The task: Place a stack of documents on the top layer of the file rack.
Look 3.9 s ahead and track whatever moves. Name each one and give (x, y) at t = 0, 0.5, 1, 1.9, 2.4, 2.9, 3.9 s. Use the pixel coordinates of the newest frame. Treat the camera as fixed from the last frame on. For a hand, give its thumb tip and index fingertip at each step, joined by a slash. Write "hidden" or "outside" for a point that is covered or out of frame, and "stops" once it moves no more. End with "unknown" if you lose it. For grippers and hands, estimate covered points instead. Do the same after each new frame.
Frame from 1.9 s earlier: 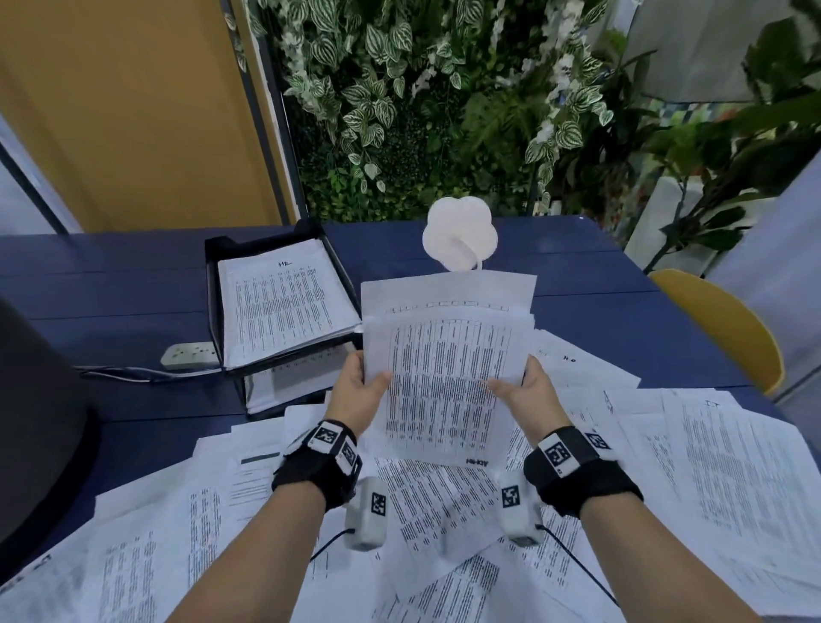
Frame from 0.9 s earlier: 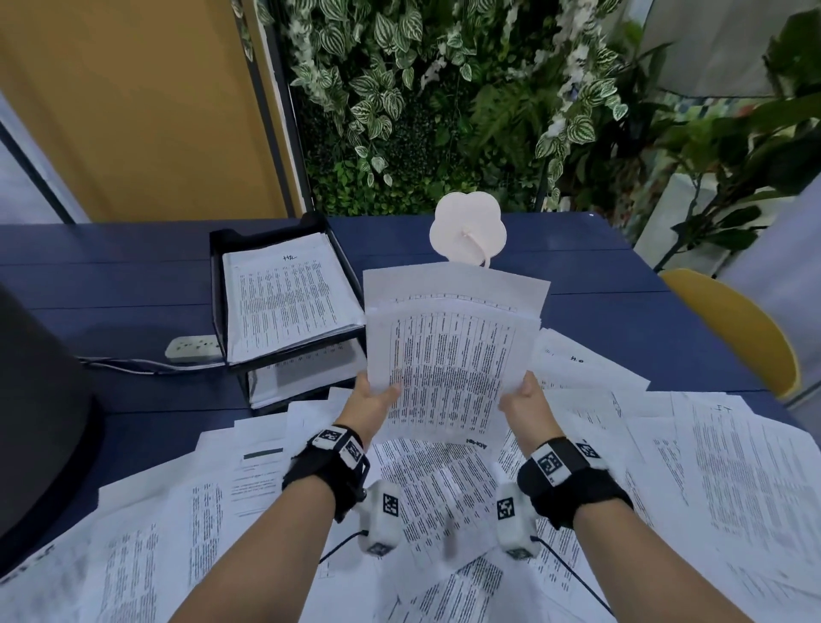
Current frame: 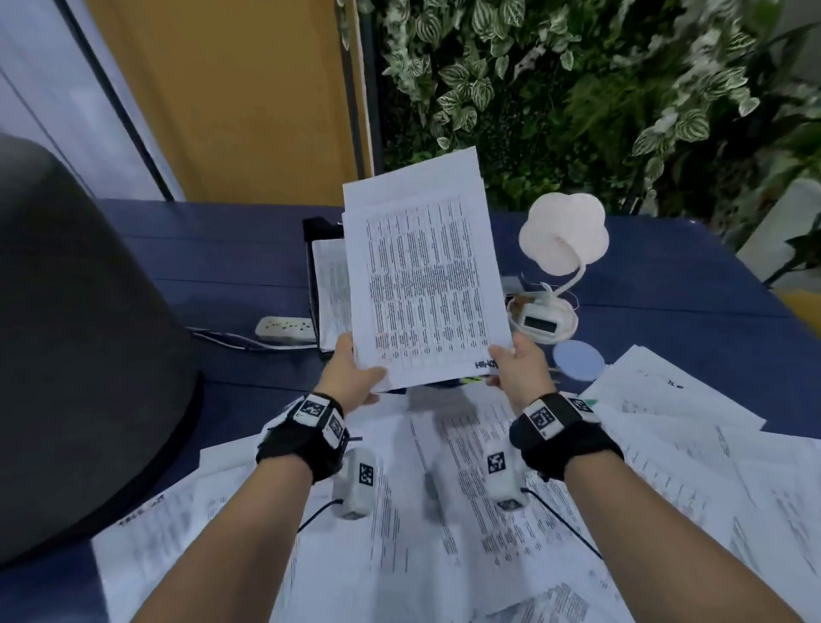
stack of printed sheets marked ADMIN: (423, 272) (352, 262) (348, 275) (381, 286) stops
stack of printed table sheets: (481, 469) (481, 469) (481, 469) (486, 479) (491, 470) (488, 455) (468, 348)
left hand: (383, 365)/(363, 334) (335, 321)/(329, 312) (339, 354)/(340, 346) (415, 452)/(412, 434) (441, 418)/(402, 402) (427, 427)/(419, 410) (403, 345)/(384, 325)
right hand: (493, 348)/(487, 336) (438, 300)/(442, 286) (457, 332)/(459, 324) (525, 490)/(553, 456) (528, 487)/(561, 445) (526, 461)/(559, 435) (516, 362)/(531, 337)

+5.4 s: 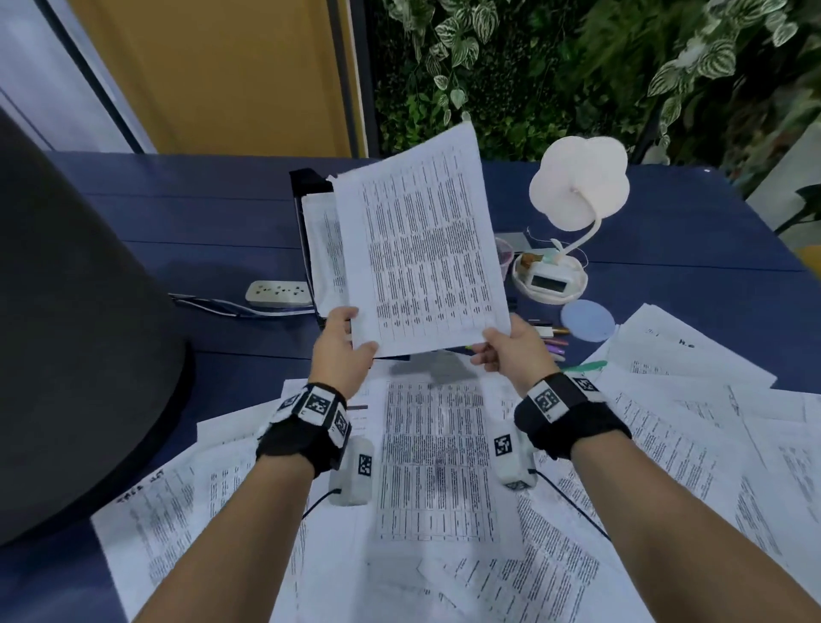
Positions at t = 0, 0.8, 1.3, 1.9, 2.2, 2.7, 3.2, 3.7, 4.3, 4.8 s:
stack of printed table sheets: (421, 244) (379, 244) stops
stack of table sheets marked HR: hidden hidden hidden hidden hidden hidden hidden (489, 426) (472, 440) (464, 434)
stack of printed sheets with wide margins: (439, 460) (439, 460) (439, 460) (438, 458) (448, 435) (454, 471) (454, 471) (439, 532) hidden hidden
left hand: (372, 342)/(353, 305) (336, 301)/(332, 297) (350, 350)/(350, 330) (395, 412)/(369, 381) (397, 396)/(394, 390) (409, 416)/(400, 410) (409, 417)/(400, 410) (403, 385)/(395, 396) (433, 426)/(403, 403) (424, 421)/(386, 394)
right hand: (489, 330)/(480, 320) (457, 281)/(462, 284) (481, 339)/(487, 342) (497, 440)/(494, 410) (542, 430)/(549, 413) (562, 449)/(601, 445) (550, 457)/(570, 464) (500, 412)/(507, 432) (554, 443)/(547, 425) (551, 458)/(587, 431)

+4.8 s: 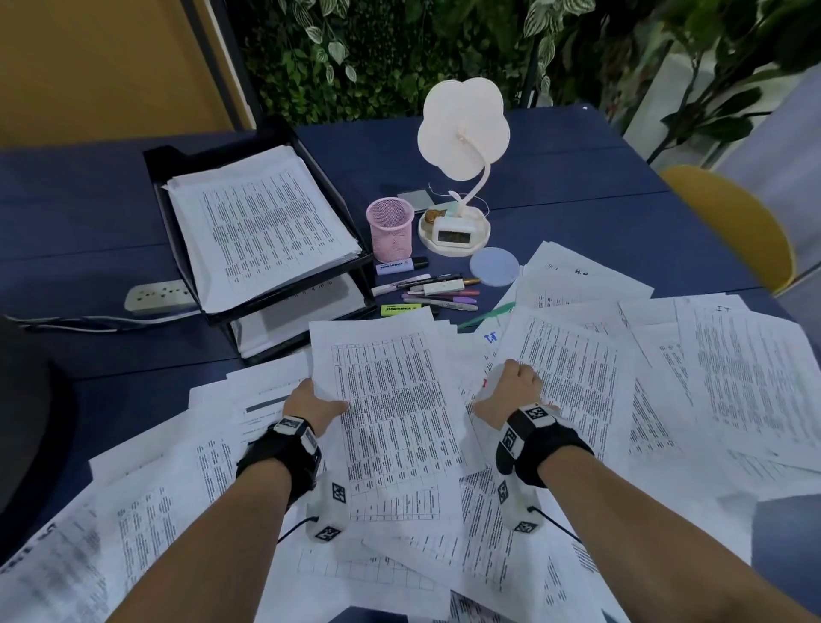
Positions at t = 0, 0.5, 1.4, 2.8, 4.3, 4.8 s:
stack of table sheets marked HR: (391, 401) (411, 396) (450, 414) (461, 404) (493, 309) (518, 423)
left hand: (348, 398)/(305, 380) (369, 391)/(348, 372) (404, 402)/(379, 380) (419, 380)/(402, 357) (430, 286)/(429, 269) (425, 374)/(422, 373)
right hand: (475, 403)/(504, 371) (549, 387)/(625, 403) (589, 398)/(626, 395) (517, 385)/(555, 368) (548, 303)/(561, 283) (579, 404)/(576, 402)

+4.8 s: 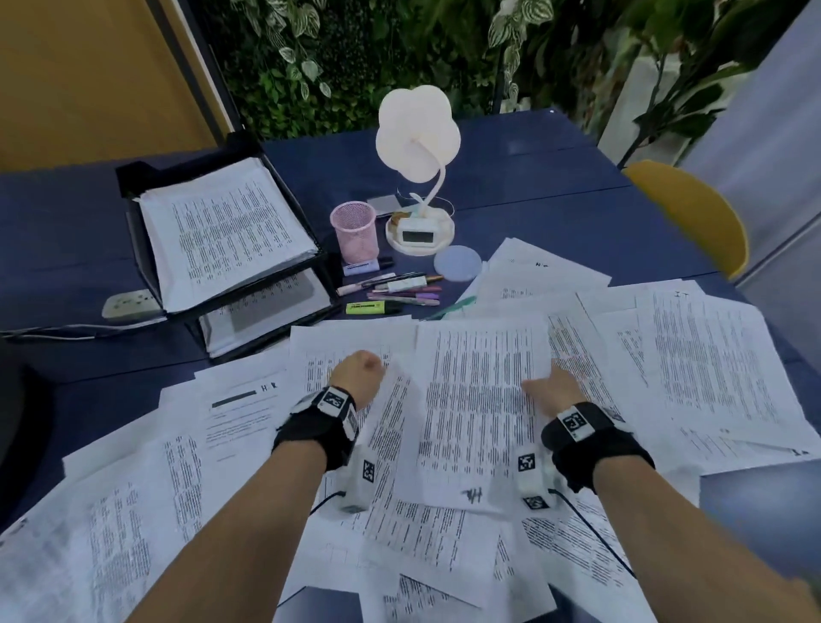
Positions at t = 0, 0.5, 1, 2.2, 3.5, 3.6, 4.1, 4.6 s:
stack of table sheets marked HR: (475, 409) (479, 421) (458, 410) (430, 399) (354, 279) (347, 277) (258, 365) (114, 318)
left hand: (380, 364)/(380, 364) (386, 392)/(384, 398) (405, 383)/(393, 361) (387, 382)/(378, 370) (353, 321)/(351, 309) (346, 319)/(345, 309) (300, 393)/(288, 390) (247, 407)/(246, 399)
right hand: (530, 387)/(530, 387) (532, 406)/(531, 407) (493, 381)/(507, 377) (480, 379)/(492, 376) (452, 338)/(452, 324) (448, 340)/(446, 329) (413, 377)/(405, 375) (350, 340)/(340, 340)

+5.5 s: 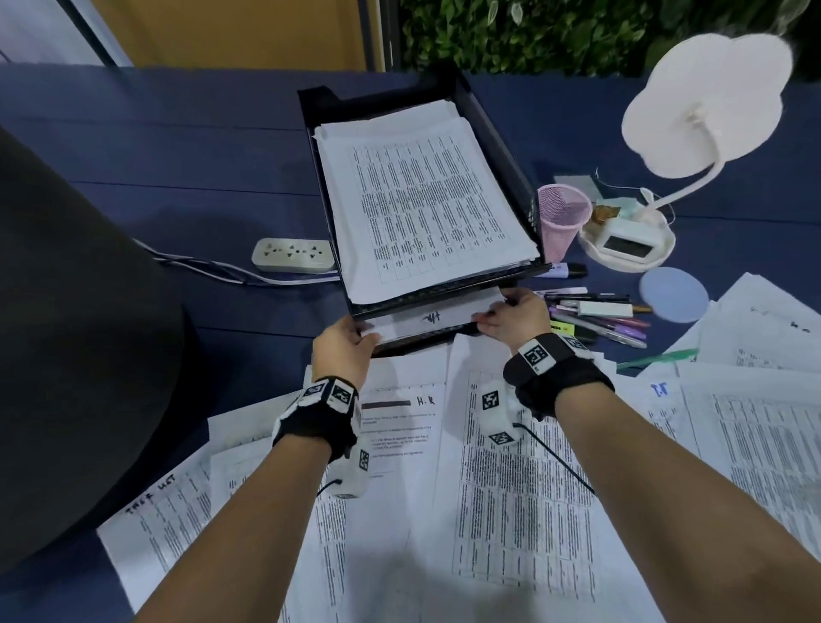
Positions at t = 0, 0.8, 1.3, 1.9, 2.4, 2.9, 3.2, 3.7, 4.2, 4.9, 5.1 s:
stack of table sheets marked HR: (430, 316) (441, 357) stops
stack of printed sheets with wide margins: (523, 495) (514, 470) (554, 426) (624, 270) (615, 349) (612, 333) (554, 240) (609, 291) (590, 342) (585, 375) (575, 382)
left hand: (375, 329)/(368, 328) (456, 426)/(435, 408) (486, 404)/(492, 397) (540, 323)/(483, 275) (538, 346)/(524, 313) (531, 331)/(522, 300) (496, 295)/(471, 293) (435, 304)/(448, 297) (463, 349)/(447, 331) (471, 339)/(462, 341) (504, 339)/(510, 352)
right hand: (506, 303)/(500, 298) (627, 450)/(638, 439) (626, 450)/(624, 451) (731, 357)/(738, 353) (712, 381)/(722, 372) (684, 368)/(684, 359) (705, 381)/(713, 384) (754, 352)/(769, 339) (738, 368)/(751, 345) (744, 351)/(751, 338) (720, 348)/(699, 327)

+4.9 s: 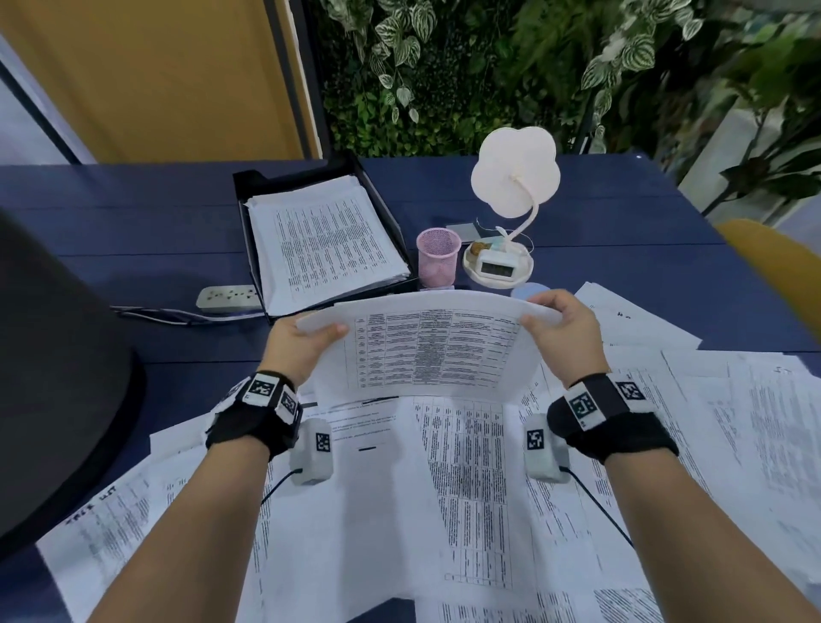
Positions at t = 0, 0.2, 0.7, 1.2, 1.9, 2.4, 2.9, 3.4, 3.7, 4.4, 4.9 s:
stack of printed sheets with wide margins: (434, 344) (423, 348) (414, 254) (442, 313) (353, 226) (317, 236) (320, 241) stops
letter sheets headed H.R.: (363, 482) (363, 482) (363, 482) (363, 482) (363, 482) (363, 482) (363, 482) (363, 482) (245, 501) (354, 480) (244, 456)
left hand: (347, 324)/(339, 325) (361, 316)/(362, 321) (358, 292)/(317, 275) (382, 352)/(378, 341) (310, 333)/(286, 304) (285, 295)/(273, 282) (278, 315)/(278, 307) (292, 434)/(271, 412) (296, 432)/(281, 403) (289, 425)/(282, 403) (303, 404)/(295, 387)
right hand: (526, 313)/(527, 304) (509, 312)/(501, 303) (509, 296)/(498, 281) (489, 359)/(484, 337) (432, 295)/(422, 292) (395, 260)/(386, 256) (398, 273)/(400, 265) (414, 413)/(419, 414) (401, 431)/(409, 434) (453, 416)/(457, 406) (411, 394)/(422, 396)

